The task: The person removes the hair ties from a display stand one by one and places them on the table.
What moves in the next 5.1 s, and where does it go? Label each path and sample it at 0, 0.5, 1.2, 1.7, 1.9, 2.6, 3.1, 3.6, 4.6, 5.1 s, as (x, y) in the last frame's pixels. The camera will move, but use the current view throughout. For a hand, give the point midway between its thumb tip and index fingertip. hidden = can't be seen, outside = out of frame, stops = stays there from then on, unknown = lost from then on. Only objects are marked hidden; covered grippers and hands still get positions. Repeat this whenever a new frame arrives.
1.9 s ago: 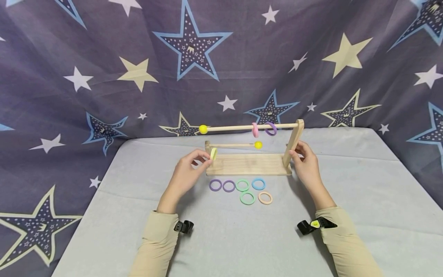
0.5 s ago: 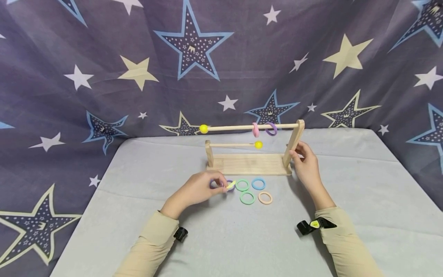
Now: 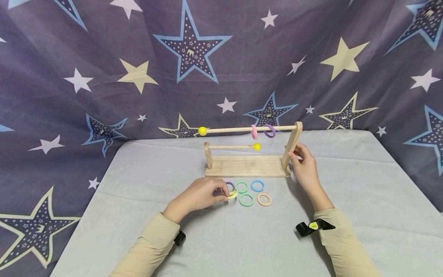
left hand: (224, 198) (223, 201) (227, 195) (231, 182) (232, 178) (238, 161) (244, 151) (247, 141) stops

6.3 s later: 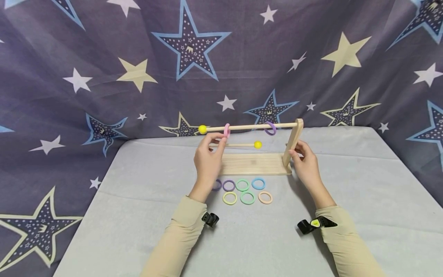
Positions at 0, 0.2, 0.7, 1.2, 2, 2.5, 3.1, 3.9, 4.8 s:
pink hair tie: (227, 131) (222, 131) (211, 132) (206, 130) (199, 129) (199, 139) (206, 155) (214, 182) (215, 197)
left hand: (220, 136) (215, 136) (204, 137) (198, 135) (195, 135) (196, 145) (200, 161) (207, 185) (206, 199)

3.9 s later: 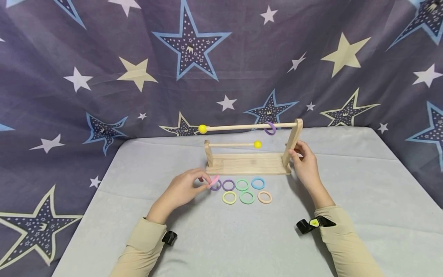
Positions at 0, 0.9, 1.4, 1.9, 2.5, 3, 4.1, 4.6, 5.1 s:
pink hair tie: (214, 182) (214, 196) stops
left hand: (207, 184) (206, 198) (207, 192) (213, 182) (222, 173) (235, 164) (258, 144) (264, 137) (268, 135)

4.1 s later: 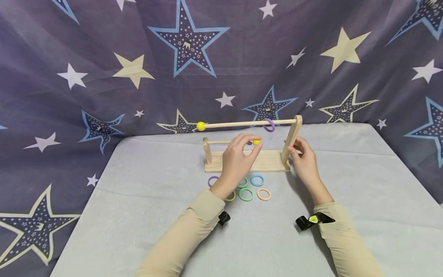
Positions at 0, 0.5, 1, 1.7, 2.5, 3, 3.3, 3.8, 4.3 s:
purple hair tie: (269, 125) (269, 125) (270, 125) (270, 126) (267, 126) (257, 127) (249, 128) (237, 127) (227, 127)
left hand: (256, 141) (263, 135) (267, 132) (267, 134) (261, 134) (251, 134) (243, 134) (231, 134) (221, 133)

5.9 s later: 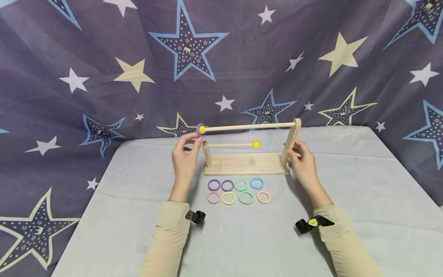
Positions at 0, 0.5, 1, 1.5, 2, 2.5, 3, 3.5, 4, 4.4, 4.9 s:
purple hair tie: (200, 129) (195, 130) (193, 133) (195, 139) (196, 145) (199, 152) (201, 160) (203, 164) (202, 167) (202, 170) (201, 175)
left hand: (196, 136) (193, 135) (192, 139) (192, 145) (193, 151) (194, 159) (196, 166) (197, 170) (196, 173) (195, 175) (194, 180)

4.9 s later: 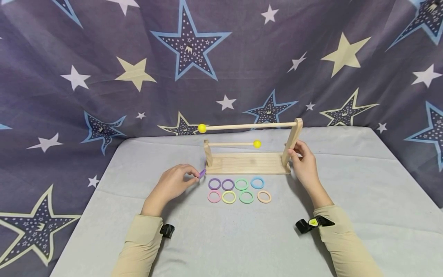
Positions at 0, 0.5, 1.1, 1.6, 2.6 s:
purple hair tie: (202, 174) (202, 177) (202, 182) stops

